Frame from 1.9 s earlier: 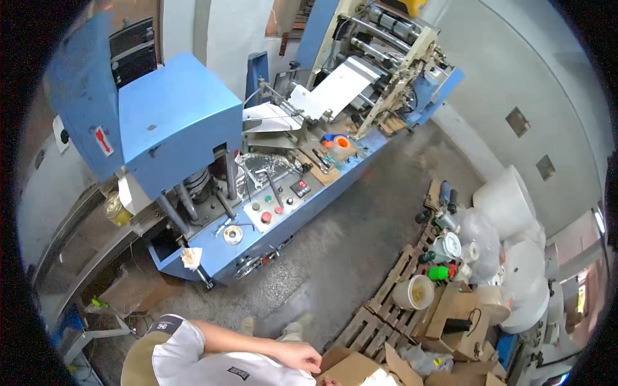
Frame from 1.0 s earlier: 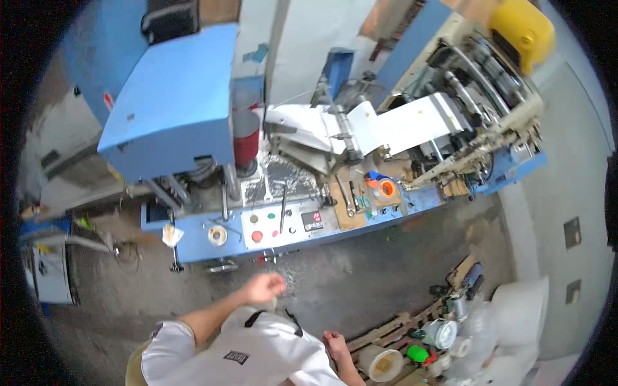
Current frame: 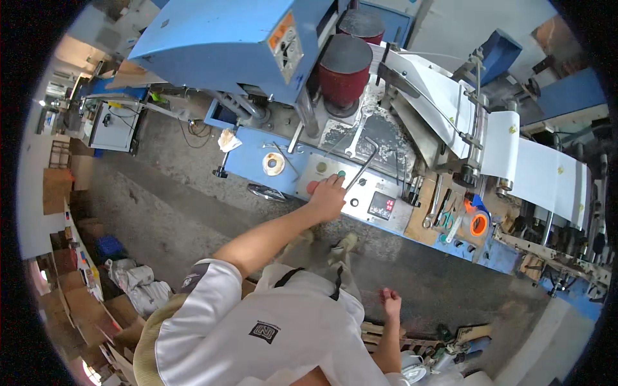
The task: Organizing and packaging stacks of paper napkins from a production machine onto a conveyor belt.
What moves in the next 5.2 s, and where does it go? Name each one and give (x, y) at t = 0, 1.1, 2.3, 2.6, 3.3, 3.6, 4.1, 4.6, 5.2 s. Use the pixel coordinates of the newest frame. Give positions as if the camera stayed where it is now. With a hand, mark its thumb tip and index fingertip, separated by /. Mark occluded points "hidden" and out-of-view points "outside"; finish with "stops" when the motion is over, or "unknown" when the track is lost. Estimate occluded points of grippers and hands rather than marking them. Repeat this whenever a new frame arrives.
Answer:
left hand: (346, 204)/(343, 195) (359, 209)/(352, 201) (356, 206)/(352, 199) stops
right hand: (389, 288)/(386, 290) (385, 288)/(381, 289) (376, 293)/(373, 295) stops

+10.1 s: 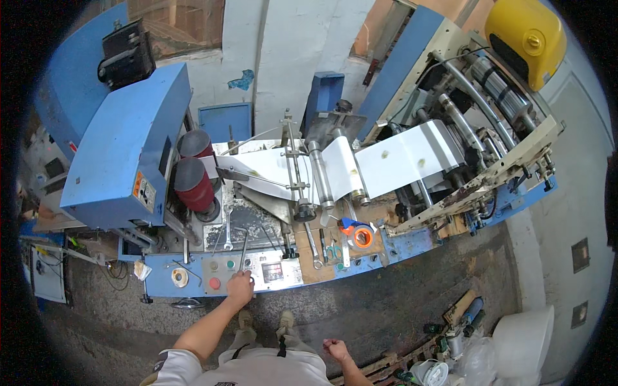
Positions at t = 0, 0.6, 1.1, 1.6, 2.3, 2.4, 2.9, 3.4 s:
left hand: (255, 285)/(252, 278) outside/(319, 385) outside/(327, 382) (315, 380)/(318, 373) (320, 380)/(326, 367) stops
right hand: (326, 340)/(325, 342) (325, 335)/(324, 336) (324, 331)/(324, 333) (315, 325)/(316, 323) (316, 374)/(304, 354) (317, 375)/(304, 355) (316, 375)/(298, 353) (316, 376)/(298, 354)

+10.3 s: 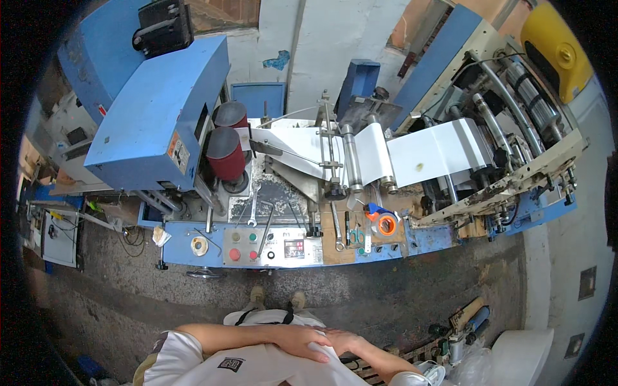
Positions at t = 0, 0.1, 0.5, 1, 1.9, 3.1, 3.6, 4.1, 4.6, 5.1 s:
right hand: (326, 361)/(308, 339) (326, 361)/(308, 338) (327, 363)/(307, 339) (325, 362)/(307, 336) (328, 362)/(316, 345) (331, 361)/(319, 346) (331, 357)/(318, 343) (331, 359)/(320, 344) (335, 355)/(324, 342) (330, 314)/(330, 298)

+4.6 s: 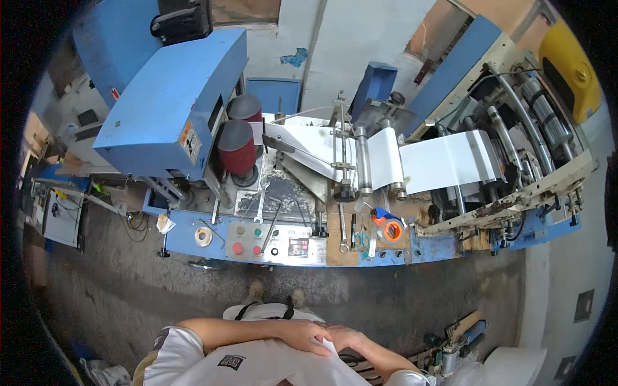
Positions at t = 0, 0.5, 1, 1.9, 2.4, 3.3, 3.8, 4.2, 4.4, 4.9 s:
left hand: (329, 355)/(332, 341) (336, 354)/(334, 341) (313, 370)/(313, 355) (182, 331)/(186, 324) (144, 291)/(148, 288) (110, 255)/(117, 254) (102, 201)/(107, 201) (128, 133)/(136, 127) (137, 131)/(147, 127) (126, 128)/(132, 126)
right hand: (329, 357)/(320, 343) (328, 315)/(330, 299) (320, 318)/(327, 315) (254, 296)/(260, 294) (157, 265)/(156, 261) (130, 242)/(133, 239) (131, 222)/(133, 224) (132, 231)/(135, 232) (129, 252)/(135, 253) (178, 273)/(183, 273)

